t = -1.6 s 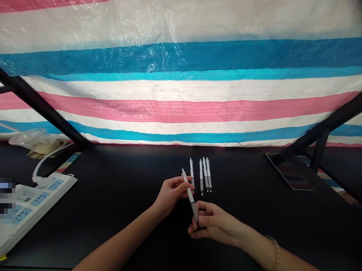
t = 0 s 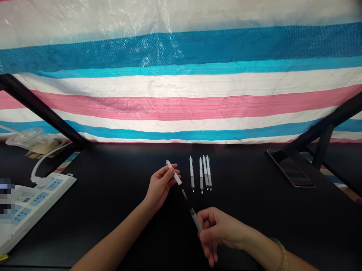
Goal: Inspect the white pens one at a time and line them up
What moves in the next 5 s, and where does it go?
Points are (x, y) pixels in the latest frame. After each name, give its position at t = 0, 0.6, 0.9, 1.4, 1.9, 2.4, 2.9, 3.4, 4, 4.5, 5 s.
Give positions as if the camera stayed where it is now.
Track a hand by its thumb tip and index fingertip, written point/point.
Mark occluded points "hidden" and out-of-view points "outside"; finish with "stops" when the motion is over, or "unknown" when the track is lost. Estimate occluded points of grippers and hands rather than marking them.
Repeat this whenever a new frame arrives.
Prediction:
white pen with grey grip: (184, 195) (190, 195) (191, 196) (190, 195) (190, 195) (191, 196) (189, 199) (189, 198) (186, 186) (186, 174) (189, 173)
left hand: (175, 167)/(177, 166) (189, 182)/(188, 181) (188, 182)/(189, 182) (188, 183)/(189, 181) (189, 182)/(189, 180) (190, 184)/(191, 184) (191, 184)/(186, 174) (190, 183)/(184, 172) (188, 171)/(183, 161) (187, 180)/(186, 170) (188, 190)/(194, 186)
right hand: (199, 240)/(202, 234) (198, 220)/(204, 220) (198, 208)/(195, 222) (197, 212)/(194, 216) (198, 208)/(194, 215) (197, 211)/(195, 222) (201, 218)/(188, 212) (201, 219)/(188, 213) (198, 217)/(188, 221) (205, 203)/(195, 200) (204, 200)/(199, 202)

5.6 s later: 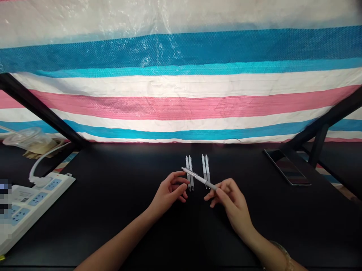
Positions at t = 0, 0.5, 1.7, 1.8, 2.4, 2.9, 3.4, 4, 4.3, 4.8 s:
white pen with grey grip: (200, 179) (189, 199) (191, 200) (190, 199) (189, 197) (188, 197) (185, 193) (190, 199) stops
left hand: (187, 184)/(187, 177) (184, 184)/(185, 180) (185, 183)/(186, 182) (184, 182)/(185, 181) (182, 181)/(183, 179) (177, 176)/(177, 175) (169, 172)/(170, 171) (184, 184)/(183, 186) (181, 181)/(181, 183) (181, 182)/(181, 183)
right hand: (218, 188)/(222, 191) (199, 212)/(190, 211) (198, 208)/(198, 219) (198, 208)/(197, 217) (199, 206)/(197, 215) (199, 221)/(204, 219) (200, 221)/(204, 217) (199, 206)/(198, 222) (198, 212)/(200, 218) (199, 208)/(198, 215)

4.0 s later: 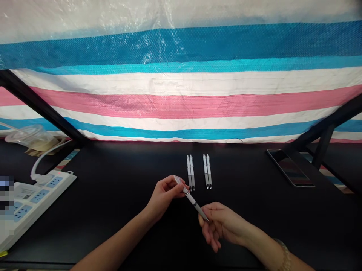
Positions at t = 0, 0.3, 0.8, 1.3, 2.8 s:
left hand: (185, 184)/(184, 186) (183, 181)/(182, 182) (183, 182)/(182, 183) (183, 181)/(183, 182) (185, 178)/(180, 173)
right hand: (200, 207)/(199, 223) (200, 213)/(201, 218) (200, 209)/(199, 215) (201, 205)/(204, 221) (201, 212)/(192, 212)

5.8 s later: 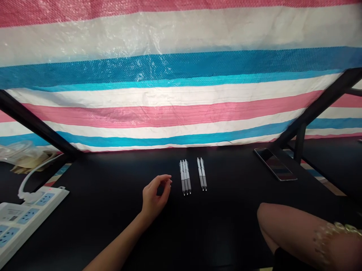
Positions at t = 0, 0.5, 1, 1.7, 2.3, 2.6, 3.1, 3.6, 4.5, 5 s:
white pen with grey grip: (200, 174) (200, 174) (200, 175) (187, 196) (190, 204) (189, 203) (188, 201) (187, 201) (190, 199) (185, 191)
left hand: (169, 183)/(171, 178) (169, 183)/(171, 179) (173, 186)/(175, 181) (179, 187)/(181, 189) (181, 192)/(183, 196) (181, 191)/(182, 197) (177, 189)/(179, 194) (175, 189)/(178, 193) (173, 189)/(176, 195) (162, 185)/(164, 191)

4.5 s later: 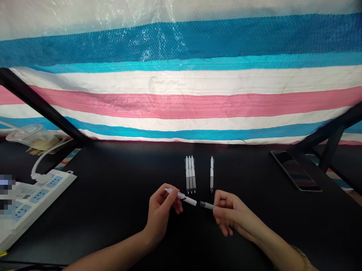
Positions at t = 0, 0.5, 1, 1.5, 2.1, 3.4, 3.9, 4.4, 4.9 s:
white pen with grey grip: (195, 202) (190, 193) (192, 205) (193, 204) (192, 204) (190, 204) (191, 204) (191, 201) (185, 203)
left hand: (177, 188)/(179, 195) (165, 183)/(168, 189) (185, 199)/(182, 204) (187, 199)/(183, 205) (184, 198)/(181, 205) (182, 198)/(179, 204) (182, 198)/(180, 204) (186, 195)/(185, 194) (188, 191)/(184, 177)
right hand: (211, 210)/(218, 210) (219, 202)/(226, 202) (208, 209)/(211, 210) (209, 205)/(209, 214) (211, 203)/(207, 214) (211, 209)/(209, 209) (210, 211)/(208, 216) (203, 214)/(204, 224) (203, 215)/(195, 212)

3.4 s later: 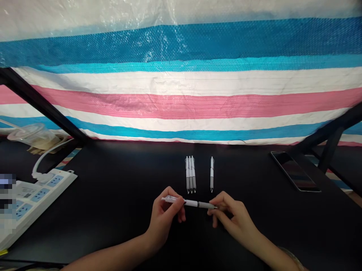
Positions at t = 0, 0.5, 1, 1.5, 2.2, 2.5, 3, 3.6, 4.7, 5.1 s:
white pen with grey grip: (191, 202) (191, 203) (192, 200) (186, 202) (185, 198) (184, 193) (183, 174) stops
white pen with grey grip: (212, 174) (212, 174) (212, 174) (212, 174) (212, 174) (212, 174) (212, 174) (216, 180) (197, 215) (196, 216)
left hand: (182, 197)/(180, 203) (183, 197)/(181, 203) (186, 194)/(185, 193) (189, 190)/(184, 176) (185, 184)/(180, 174) (184, 179)/(180, 168) (182, 169)/(180, 158) (180, 182)/(180, 176) (190, 208)/(189, 229) (186, 210)/(189, 228)
right hand: (211, 208)/(209, 208) (211, 210)/(209, 215) (204, 213)/(204, 223) (203, 214)/(195, 212) (203, 213)/(196, 213) (203, 213)/(197, 212) (210, 201)/(203, 199) (221, 194)/(216, 192) (210, 218)/(204, 222) (215, 215)/(221, 233)

